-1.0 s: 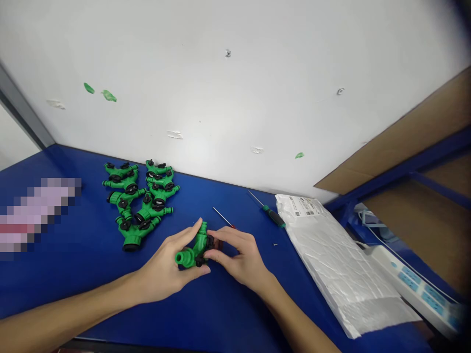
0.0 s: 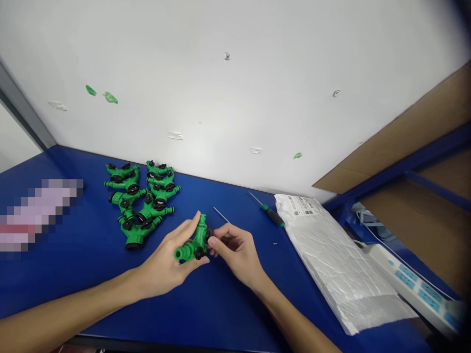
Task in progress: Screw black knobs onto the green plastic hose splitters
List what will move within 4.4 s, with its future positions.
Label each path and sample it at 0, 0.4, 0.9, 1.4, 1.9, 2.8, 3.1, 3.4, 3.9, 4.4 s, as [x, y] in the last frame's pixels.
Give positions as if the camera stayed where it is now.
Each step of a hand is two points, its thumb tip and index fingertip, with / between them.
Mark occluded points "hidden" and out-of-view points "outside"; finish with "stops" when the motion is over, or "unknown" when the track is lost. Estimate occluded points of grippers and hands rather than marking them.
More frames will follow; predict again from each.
green hose splitter: [194, 244] [197, 251] [191, 236] [195, 244] [195, 248] [198, 253] [197, 250] [197, 243] [196, 249] [197, 247]
left hand: [206, 255]/[202, 210] [198, 256]/[203, 215] [205, 245]/[195, 208] [211, 255]/[201, 216] [212, 263]/[210, 224] [195, 259]/[203, 214] [197, 257]/[204, 214] [205, 251]/[199, 208] [209, 265]/[205, 222] [206, 259]/[202, 216]
right hand: [209, 239]/[210, 240] [205, 242]/[210, 250] [214, 236]/[212, 229] [216, 243]/[203, 241] [215, 253]/[204, 253] [208, 245]/[210, 253] [208, 242]/[205, 246] [214, 239]/[208, 232] [215, 246]/[199, 243] [208, 247]/[204, 238]

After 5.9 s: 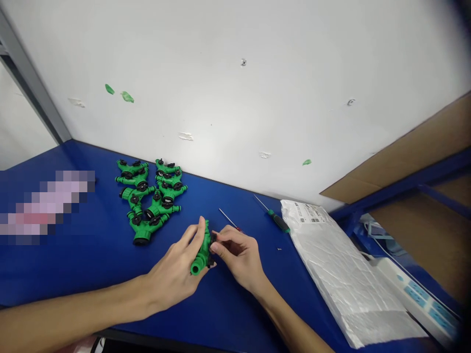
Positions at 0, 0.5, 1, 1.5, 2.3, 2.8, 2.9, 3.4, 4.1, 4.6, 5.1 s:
green hose splitter: [203, 252] [200, 241] [201, 238] [200, 238] [201, 241] [202, 244] stops
small silver screw: [280, 249] [280, 249] [277, 248] [275, 247] [238, 239] [221, 239] [221, 239] [217, 236] [212, 233] [212, 235] [213, 237]
left hand: [207, 260]/[208, 215] [217, 251]/[204, 210] [214, 246]/[210, 214] [215, 247]/[210, 214] [220, 252]/[210, 215] [221, 258]/[211, 217] [221, 259]/[210, 217] [219, 259]/[209, 217] [208, 231]/[206, 218] [209, 234]/[211, 222] [209, 236]/[211, 224]
right hand: [211, 245]/[214, 248] [222, 233]/[213, 224] [283, 253]/[280, 253] [275, 244]/[272, 242] [240, 243]/[236, 245] [219, 239]/[223, 244] [218, 242]/[221, 245] [215, 243]/[218, 248] [211, 241]/[206, 240] [214, 238]/[209, 241] [217, 240]/[212, 242]

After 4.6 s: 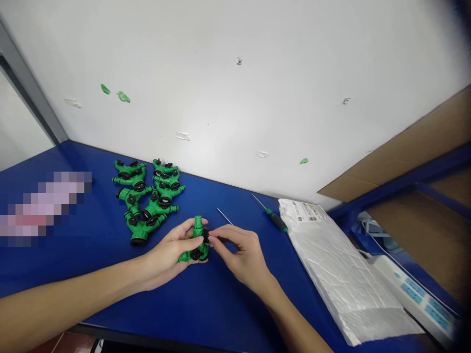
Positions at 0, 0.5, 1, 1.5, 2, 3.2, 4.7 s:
green hose splitter: [197, 245] [198, 246] [197, 246] [196, 245] [198, 246] [191, 232] [191, 233]
black knob: [205, 236] [207, 239] [205, 237] [205, 235] [206, 238] [199, 224] [200, 226]
small silver screw: [208, 234] [209, 237] [209, 237] [209, 234] [210, 236] [202, 225] [204, 226]
red and purple screwdriver: [228, 220] [228, 220] [228, 220] [228, 220] [228, 220] [241, 231] [244, 233]
left hand: [206, 234]/[208, 222] [206, 235]/[208, 223] [207, 234]/[207, 223] [206, 235]/[207, 223] [207, 236]/[208, 225] [201, 221]/[199, 212] [203, 223]/[200, 214]
right hand: [210, 238]/[205, 240] [214, 239]/[209, 241] [214, 241]/[207, 240] [208, 243]/[207, 239] [211, 239]/[210, 245] [247, 236]/[240, 232] [250, 239]/[244, 233]

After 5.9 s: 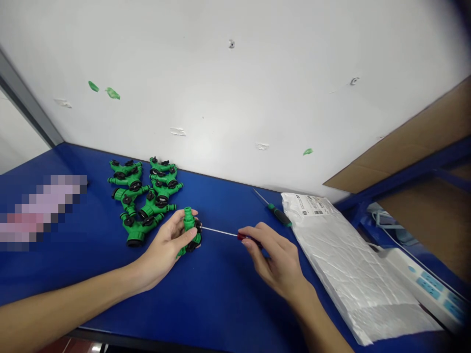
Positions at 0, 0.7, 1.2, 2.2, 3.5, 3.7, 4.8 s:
red and purple screwdriver: [238, 235] [235, 235] [237, 235] [232, 239] [231, 236] [232, 236] [250, 219]
right hand: [245, 240]/[238, 233] [242, 240]/[242, 235] [242, 240]/[239, 236] [234, 245]/[232, 241] [231, 242]/[231, 240] [240, 244]/[232, 240] [246, 219]/[244, 223]

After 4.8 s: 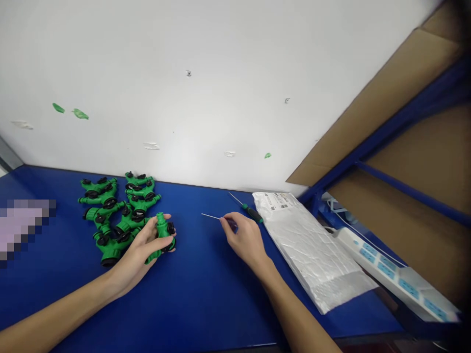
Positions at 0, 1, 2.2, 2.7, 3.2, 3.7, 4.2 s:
green hose splitter: [162, 238] [162, 240] [166, 244] [167, 248] [178, 237] [177, 203] [152, 183]
black knob: [171, 228] [171, 231] [174, 234] [177, 237] [187, 227] [183, 194] [158, 177]
white padded mailer: [308, 249] [339, 251] [299, 241] [294, 231] stops
left hand: [172, 230]/[171, 216] [171, 233]/[172, 218] [173, 237]/[175, 220] [178, 232]/[178, 232] [177, 233]/[177, 222] [106, 184]/[112, 181] [85, 195]/[96, 181]
right hand: [220, 220]/[219, 224] [332, 227]/[328, 231] [285, 213]/[282, 208] [170, 254]/[172, 235] [178, 251]/[183, 225] [178, 203]/[187, 196] [155, 187]/[159, 188]

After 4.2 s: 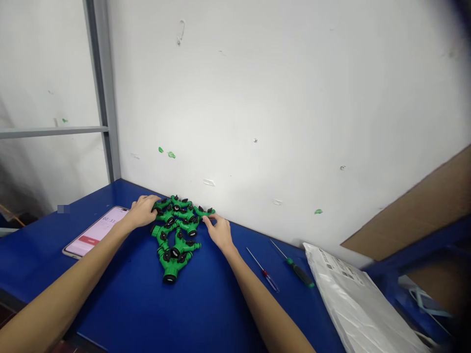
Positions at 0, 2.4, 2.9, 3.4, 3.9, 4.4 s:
green hose splitter: [161, 205] [232, 272] [233, 271] [226, 273] [231, 269] [231, 271]
left hand: [155, 210]/[162, 200] [233, 279]/[227, 276] [233, 279]/[229, 274] [226, 282]/[224, 273] [229, 268]/[225, 251] [235, 279]/[229, 269]

